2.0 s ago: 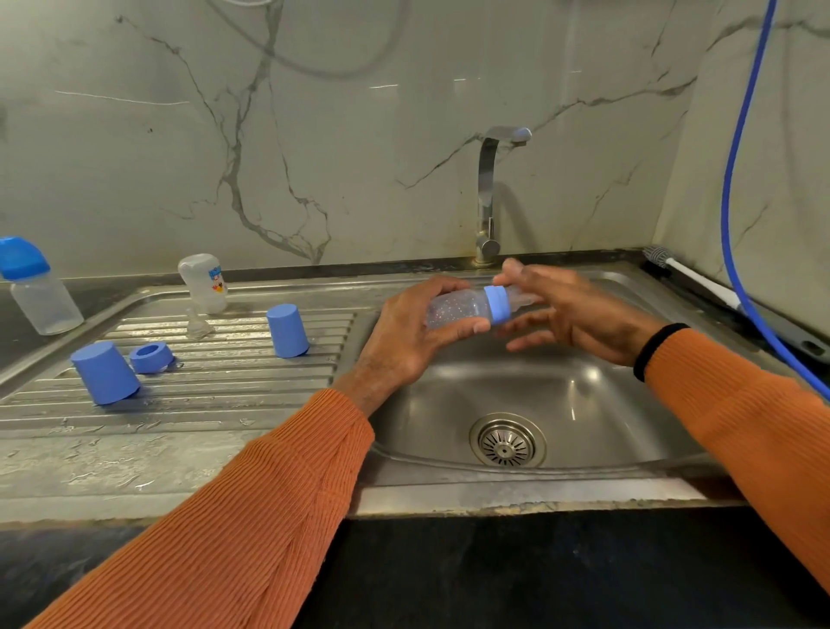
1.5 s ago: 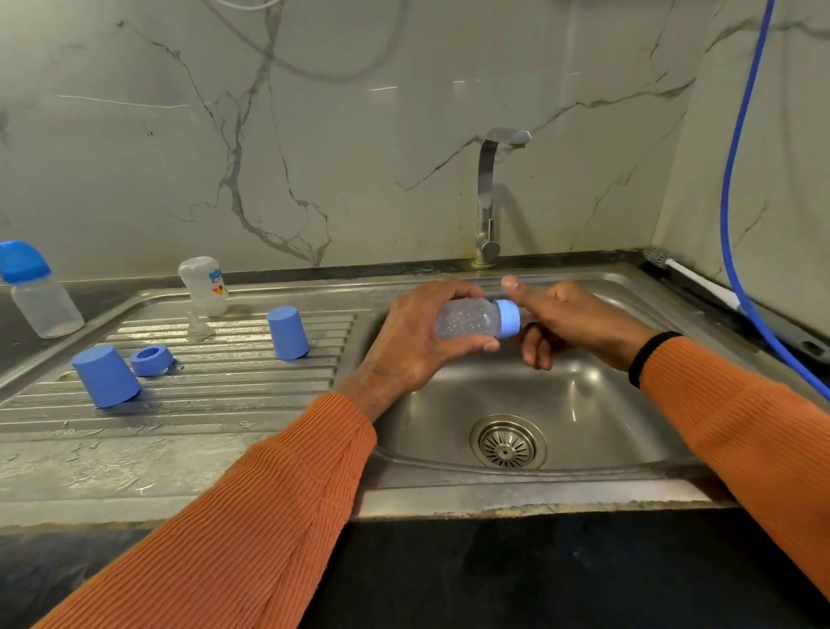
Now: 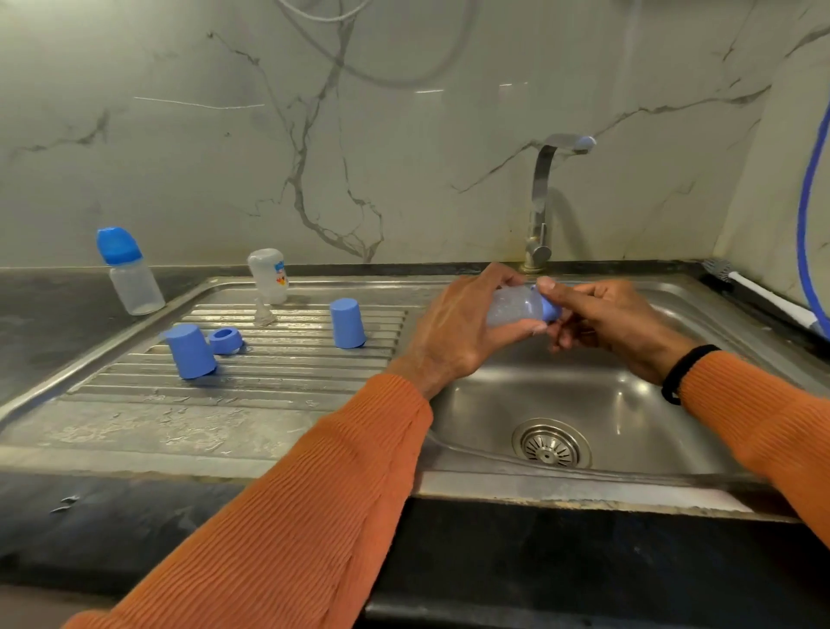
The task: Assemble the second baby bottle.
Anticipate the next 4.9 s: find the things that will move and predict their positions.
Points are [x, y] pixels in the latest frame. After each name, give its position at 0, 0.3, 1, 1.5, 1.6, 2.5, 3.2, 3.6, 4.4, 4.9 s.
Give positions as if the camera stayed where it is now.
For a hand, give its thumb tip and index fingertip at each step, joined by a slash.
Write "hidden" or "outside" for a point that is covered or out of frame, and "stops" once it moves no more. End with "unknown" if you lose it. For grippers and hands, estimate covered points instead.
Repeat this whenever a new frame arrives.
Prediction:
clear baby bottle with blue collar: [517, 306] [364, 254] [326, 302] [508, 326] [510, 322] [495, 319] [497, 313] [459, 297] [102, 301] [100, 302]
tall blue bottle cap: [346, 323] [364, 312] [410, 285] [616, 321] [631, 263] [563, 308] [557, 306] [466, 224] [61, 241] [67, 251]
left hand: [546, 327]/[517, 287] [381, 245]/[362, 245] [311, 282]/[322, 291] [489, 345]/[517, 302] [518, 345]/[518, 293] [513, 341]/[508, 290] [515, 335]/[506, 289] [480, 289]/[447, 270] [93, 294]/[60, 280] [87, 292]/[58, 279]
right hand: [543, 282]/[539, 317] [457, 254]/[461, 265] [410, 285]/[422, 264] [616, 307]/[631, 317] [647, 256]/[637, 266] [579, 322]/[574, 289] [572, 289]/[562, 293] [476, 244]/[491, 232] [91, 273]/[81, 268] [96, 291]/[88, 279]

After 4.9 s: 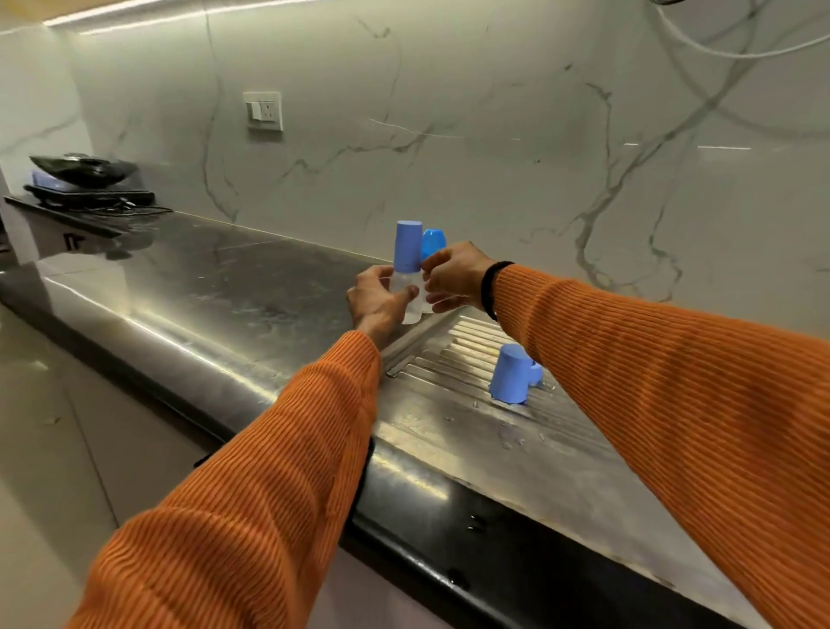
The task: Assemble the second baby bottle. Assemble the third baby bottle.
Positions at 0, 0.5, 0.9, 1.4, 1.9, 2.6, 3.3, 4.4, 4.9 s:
clear baby bottle with cartoon print: [550, 310] [550, 310] [550, 310] [558, 312] [791, 337] outside outside outside outside
clear silicone nipple: [546, 349] [546, 349] [546, 349] [546, 349] [546, 349] [546, 349] [546, 349] hidden outside
left hand: [417, 285]/[392, 266] [417, 262]/[383, 247] [499, 271]/[492, 273] [519, 285]/[531, 272] [753, 311]/[744, 295] outside [774, 375]/[724, 353] outside/[816, 356] outside
right hand: [431, 287]/[421, 273] [469, 272]/[462, 260] [583, 294]/[575, 269] [567, 304]/[562, 285] outside outside outside outside outside

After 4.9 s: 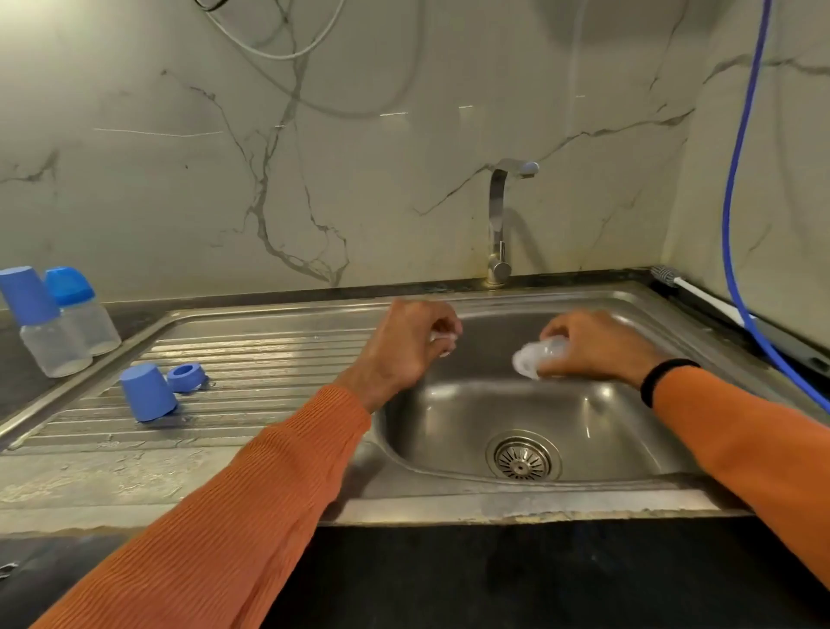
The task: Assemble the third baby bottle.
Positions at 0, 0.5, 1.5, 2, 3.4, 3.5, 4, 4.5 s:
clear baby bottle with cartoon print: [542, 357] [514, 317] [70, 327] [211, 294] [300, 359] stops
clear silicone nipple: [442, 338] [411, 309] hidden hidden hidden hidden [477, 368] [480, 360]
blue screw ring: [185, 377] [185, 377] [186, 378] [314, 276] [486, 347] [486, 323] [493, 327] [472, 339]
left hand: [455, 341]/[457, 333] [413, 293]/[415, 285] [67, 316]/[77, 340] [189, 277]/[224, 303] [263, 306]/[257, 299] [313, 299]/[336, 289] [484, 354]/[485, 342] [471, 359]/[485, 342]
right hand: [533, 365]/[546, 350] [516, 315]/[527, 306] [187, 388]/[168, 366] [310, 286]/[309, 263] [485, 363]/[486, 345] [492, 325]/[483, 311] [492, 333]/[488, 316] [480, 338]/[480, 340]

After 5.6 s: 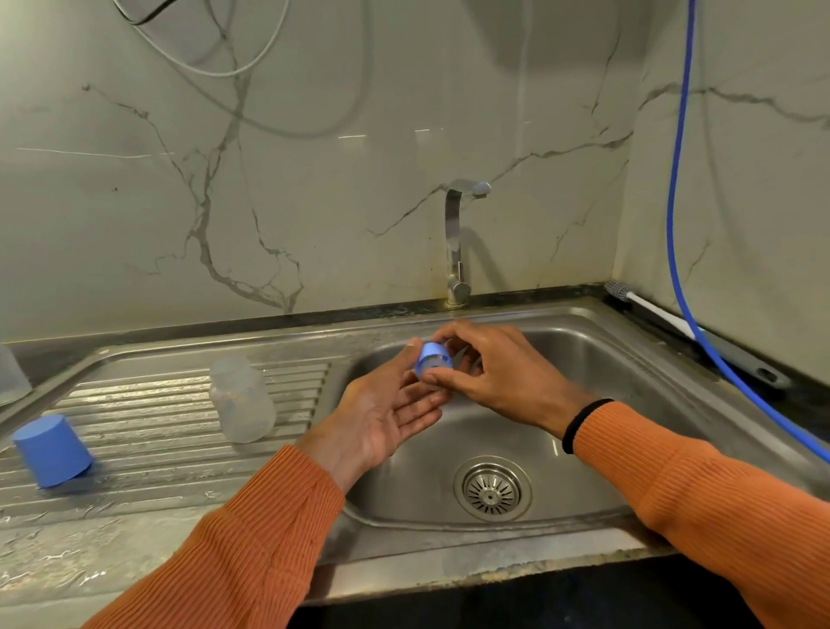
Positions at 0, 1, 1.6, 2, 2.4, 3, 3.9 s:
clear silicone nipple: [436, 366] [433, 360] hidden hidden hidden [365, 318] [446, 336]
blue screw ring: [433, 359] [430, 357] [443, 356] [434, 356] [443, 347] [430, 406] [439, 361]
left hand: [426, 344]/[435, 372] [422, 345]/[441, 368] [441, 349]/[451, 368] [426, 348]/[425, 353] [430, 331]/[424, 339] [349, 306]/[348, 322] [451, 369]/[445, 344]
right hand: [428, 374]/[432, 343] [436, 352]/[439, 345] [451, 347]/[449, 331] [436, 361]/[433, 338] [423, 365]/[428, 333] [428, 431]/[413, 382] [444, 346]/[447, 343]

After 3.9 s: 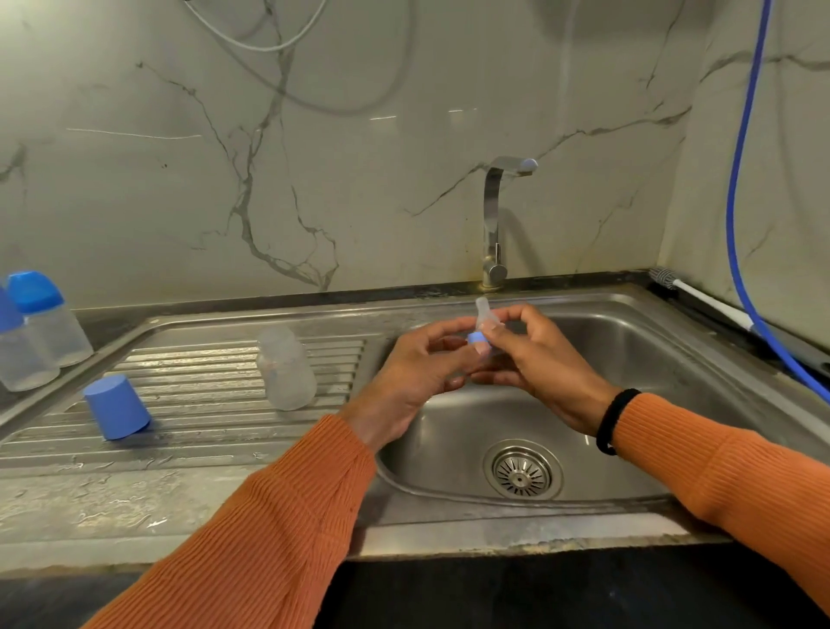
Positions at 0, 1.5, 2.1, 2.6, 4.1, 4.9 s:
clear silicone nipple: [485, 315] [471, 334] [459, 331] [450, 329] [462, 317] [463, 317]
blue screw ring: [477, 340] [464, 330] [460, 332] [469, 331] [480, 323] [482, 336]
left hand: [489, 348]/[484, 323] [463, 328]/[467, 342] [451, 324]/[447, 330] [435, 319]/[440, 330] [457, 307]/[453, 310] [474, 313]/[469, 306]
right hand: [483, 325]/[484, 323] [463, 343]/[469, 322] [467, 344]/[483, 313] [458, 354]/[472, 322] [487, 321]/[470, 312] [487, 321]/[467, 316]

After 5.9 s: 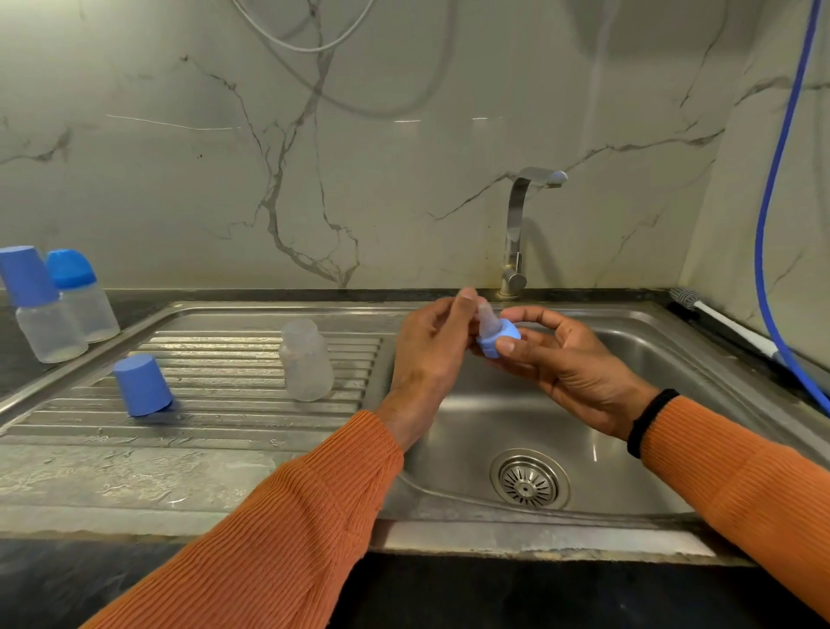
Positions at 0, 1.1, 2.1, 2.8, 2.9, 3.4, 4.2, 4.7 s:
clear baby bottle with cartoon print: [306, 359] [306, 359] [403, 332] [449, 356] [449, 355] [463, 354] [455, 350] [462, 356]
clear silicone nipple: [486, 318] [487, 313] [513, 341] [500, 351] [500, 349] [510, 348] [504, 334] hidden
blue screw ring: [498, 337] [500, 334] [489, 340] [472, 351] [473, 350] [486, 349] [476, 342] [486, 354]
left hand: [470, 292]/[488, 308] [465, 309]/[472, 288] [458, 340]/[412, 301] [487, 396]/[457, 334] [492, 394]/[460, 334] [503, 368]/[480, 335] [495, 370]/[473, 326] [501, 397]/[473, 335]
right hand: [505, 347]/[497, 320] [513, 331]/[493, 320] [497, 351]/[496, 320] [479, 375]/[481, 333] [480, 367]/[483, 334] [503, 313]/[493, 342] [488, 369]/[484, 314] [486, 337]/[502, 368]

